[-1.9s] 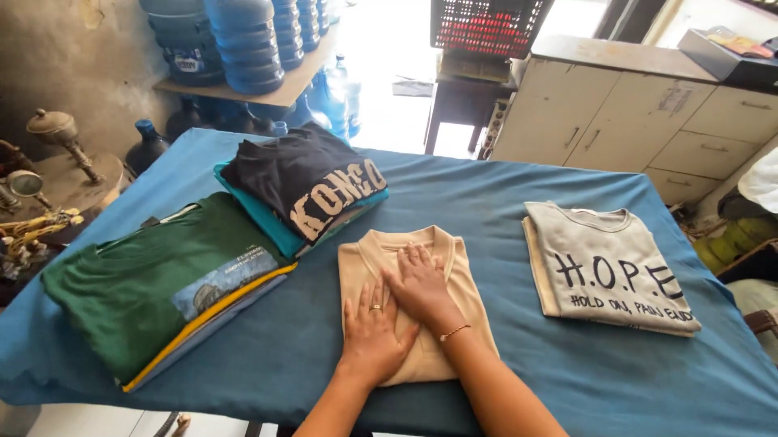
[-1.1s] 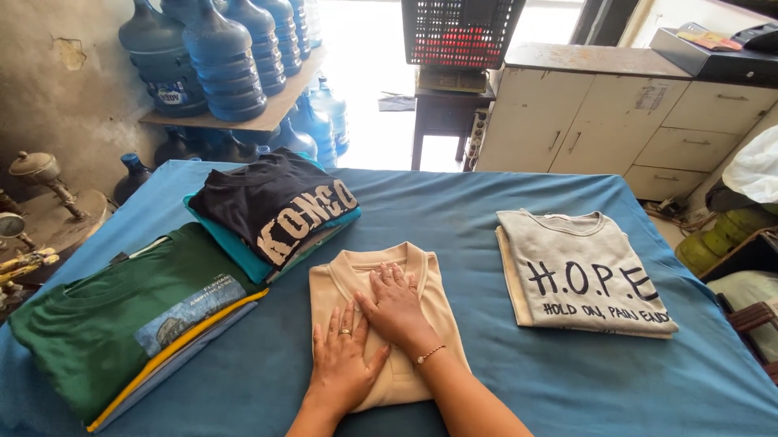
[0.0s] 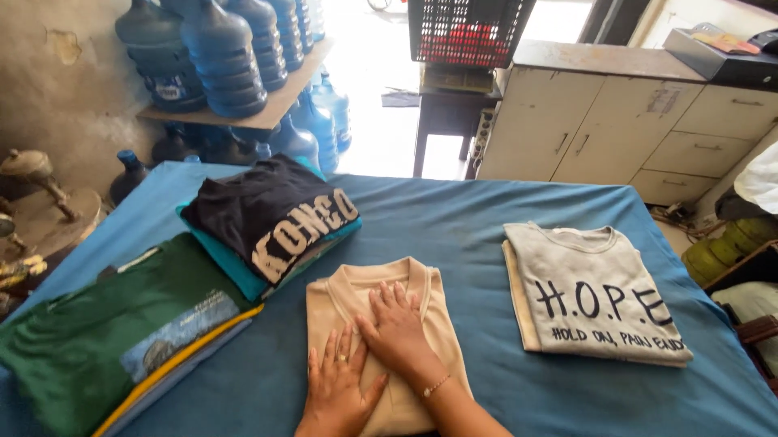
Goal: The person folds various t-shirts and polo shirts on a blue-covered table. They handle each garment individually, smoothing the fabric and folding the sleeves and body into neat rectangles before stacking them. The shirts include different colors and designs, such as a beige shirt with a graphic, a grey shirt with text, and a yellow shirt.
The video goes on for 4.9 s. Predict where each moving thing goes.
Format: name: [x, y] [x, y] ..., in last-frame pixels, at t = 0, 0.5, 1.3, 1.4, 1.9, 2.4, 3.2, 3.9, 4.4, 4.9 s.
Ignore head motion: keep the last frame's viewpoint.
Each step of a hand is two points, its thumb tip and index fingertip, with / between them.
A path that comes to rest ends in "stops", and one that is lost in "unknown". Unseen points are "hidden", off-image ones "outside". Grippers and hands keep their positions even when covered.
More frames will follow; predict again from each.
beige polo shirt: [382, 345] [384, 347] [384, 343] [381, 344] [391, 340] [390, 346] [386, 347] [390, 347] [553, 281] [582, 283]
left hand: [387, 376]/[364, 331] [376, 374]/[364, 341] [387, 392]/[387, 354] [388, 394]/[388, 356] [407, 374]/[398, 330] [372, 295]/[354, 278] [382, 386]/[369, 346] [355, 351]/[348, 318] [522, 268]/[535, 252] [557, 286]/[552, 266]
right hand: [358, 316]/[371, 290] [330, 296]/[338, 279] [317, 281]/[334, 280] [316, 281]/[331, 266] [444, 251]/[443, 252] [391, 281]/[406, 259] [397, 383]/[411, 341] [438, 358]/[414, 321] [612, 287]/[581, 252] [629, 284]/[629, 276]

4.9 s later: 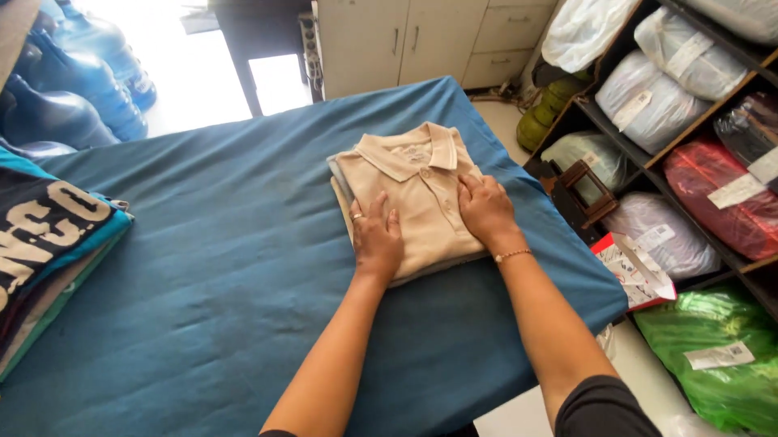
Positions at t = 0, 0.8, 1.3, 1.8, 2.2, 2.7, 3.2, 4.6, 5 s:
dark green t-shirt: outside outside outside outside outside outside [187, 394] [195, 376] [178, 397]
left hand: [394, 213]/[385, 193] [410, 254]/[393, 223] outside outside outside outside outside/[242, 421] outside/[195, 424] outside/[176, 400]
right hand: [460, 186]/[461, 176] [405, 187]/[417, 170] [166, 347]/[159, 316] outside outside outside [301, 338]/[294, 294] outside/[20, 417] [186, 286]/[181, 266]

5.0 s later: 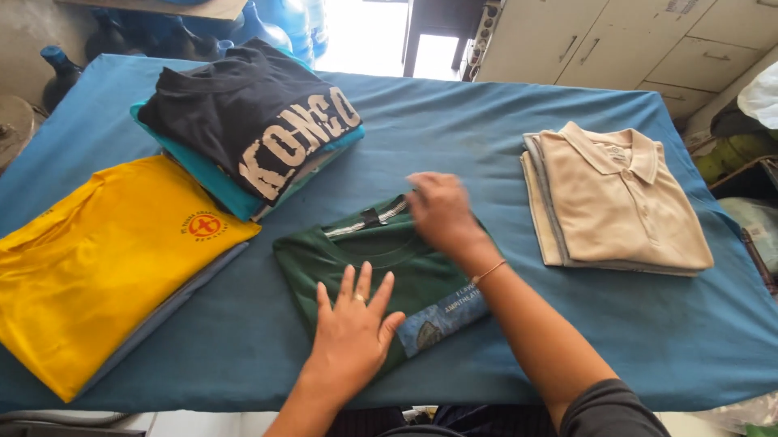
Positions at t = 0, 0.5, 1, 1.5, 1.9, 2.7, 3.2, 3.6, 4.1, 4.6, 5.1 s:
dark green t-shirt: [379, 277] [388, 274] [391, 276] [391, 276] [383, 274] [640, 172] [597, 200] stops
yellow t-shirt: [112, 265] [112, 265] [112, 265] [112, 265] [112, 265] [112, 265] [112, 265] [112, 265] [112, 265] [92, 260] [353, 226]
left hand: [402, 316]/[391, 275] [389, 291]/[360, 255] [375, 271]/[342, 241] [383, 312]/[358, 275] [339, 311]/[298, 281] [573, 159]/[585, 128] [606, 198]/[601, 160] [587, 232]/[571, 199] [189, 296]/[139, 245] [100, 294]/[89, 261] [396, 299]/[381, 252]
right hand: [409, 195]/[409, 178] [439, 180]/[445, 176] [394, 230]/[397, 205] [408, 277]/[412, 241] [459, 244]/[481, 219] [749, 145]/[743, 131] [655, 166]/[662, 156] [615, 188]/[624, 168] [276, 259]/[260, 228] [180, 228]/[165, 223] [438, 232]/[415, 224]

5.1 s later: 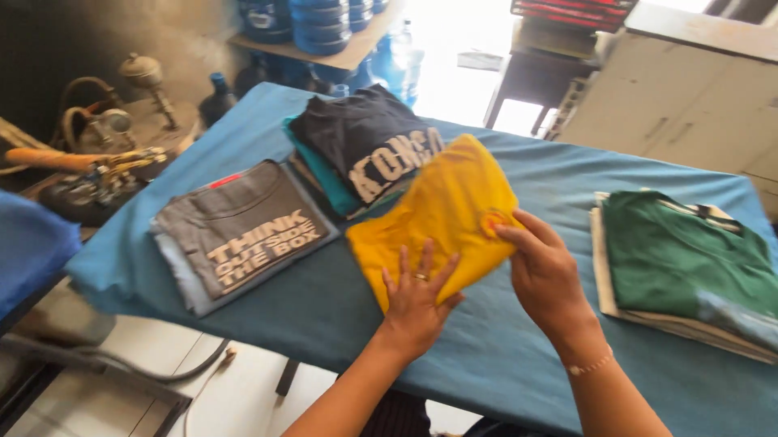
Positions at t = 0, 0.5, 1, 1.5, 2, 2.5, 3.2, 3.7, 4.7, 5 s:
yellow t-shirt: [435, 231] [466, 267] [473, 265] [474, 258] [468, 266] [467, 269] [473, 279] [465, 270] [463, 279] [463, 279]
left hand: [463, 295]/[457, 255] [478, 277]/[470, 247] [468, 276]/[456, 251] [470, 307]/[481, 282] [474, 292]/[464, 257] [428, 301]/[414, 272] [525, 231]/[522, 215] [511, 204]/[509, 208] [444, 268]/[429, 238] [445, 281]/[422, 251]
right hand: [514, 241]/[495, 230] [492, 241]/[505, 216] [444, 225]/[450, 209] [385, 211]/[383, 216] [486, 228]/[498, 214] [541, 276]/[557, 258] [503, 308]/[508, 281] [508, 315]/[504, 284] [461, 275]/[466, 240] [471, 257]/[483, 230]

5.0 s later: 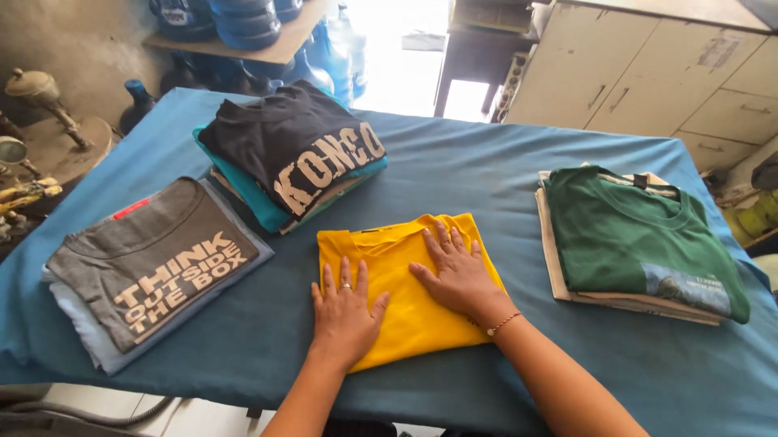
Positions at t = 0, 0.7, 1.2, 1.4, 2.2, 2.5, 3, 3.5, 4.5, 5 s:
yellow t-shirt: [407, 289] [402, 289] [474, 257] [595, 209] [631, 233] stops
grey "Think Outside the Box" t-shirt: [152, 261] [152, 261] [152, 261] [152, 261] [152, 261] [152, 261] [152, 261] [152, 261] [401, 298] [407, 304]
light blue shirt: [88, 334] [88, 334] [88, 334] [88, 334] [88, 334] [88, 334] [88, 334] [88, 334] [88, 334] [158, 261]
left hand: [387, 294]/[362, 263] [350, 296]/[327, 267] [407, 261]/[422, 234] [528, 198]/[546, 177] [628, 224]/[634, 182] [634, 239]/[609, 209] [439, 257]/[429, 217] [208, 279]/[187, 257] [425, 371]/[422, 329] [172, 263]/[177, 269]
right hand: [411, 265]/[424, 231] [461, 284]/[475, 254] [538, 254]/[519, 225] [688, 219]/[660, 188] [689, 196]/[697, 182] [637, 209]/[653, 198] [508, 249]/[518, 223] [249, 270]/[247, 241] [464, 303]/[449, 281] [434, 293]/[425, 267]

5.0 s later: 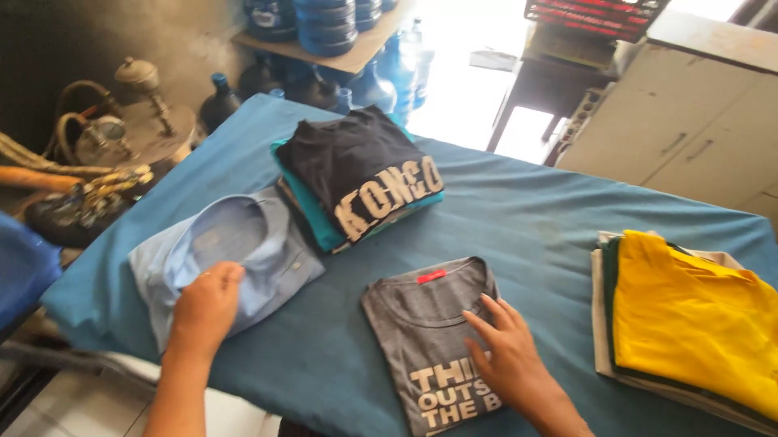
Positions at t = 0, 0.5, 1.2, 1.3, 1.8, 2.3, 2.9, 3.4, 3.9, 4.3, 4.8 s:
grey "Think Outside the Box" t-shirt: [440, 342] [436, 346] [451, 329] [451, 332] [453, 326] [452, 317] [452, 317] [448, 319] [456, 316] [453, 317] [447, 313]
left hand: [237, 272]/[239, 275] [359, 306]/[347, 276] [403, 280]/[403, 250] [410, 268]/[394, 246] [407, 255]/[404, 253] [426, 293]/[430, 253] [446, 332]/[431, 295] [411, 368]/[401, 332] [417, 348]/[425, 314] [433, 344]/[433, 315] [407, 371]/[406, 346]
right hand: [471, 342]/[466, 314] [437, 315]/[439, 286] [509, 285]/[522, 267] [502, 277]/[519, 265] [502, 274]/[507, 273] [474, 277]/[486, 255] [440, 295]/[450, 270] [491, 335]/[480, 312] [492, 328]/[490, 304] [457, 322]/[457, 306] [392, 255]/[403, 253]

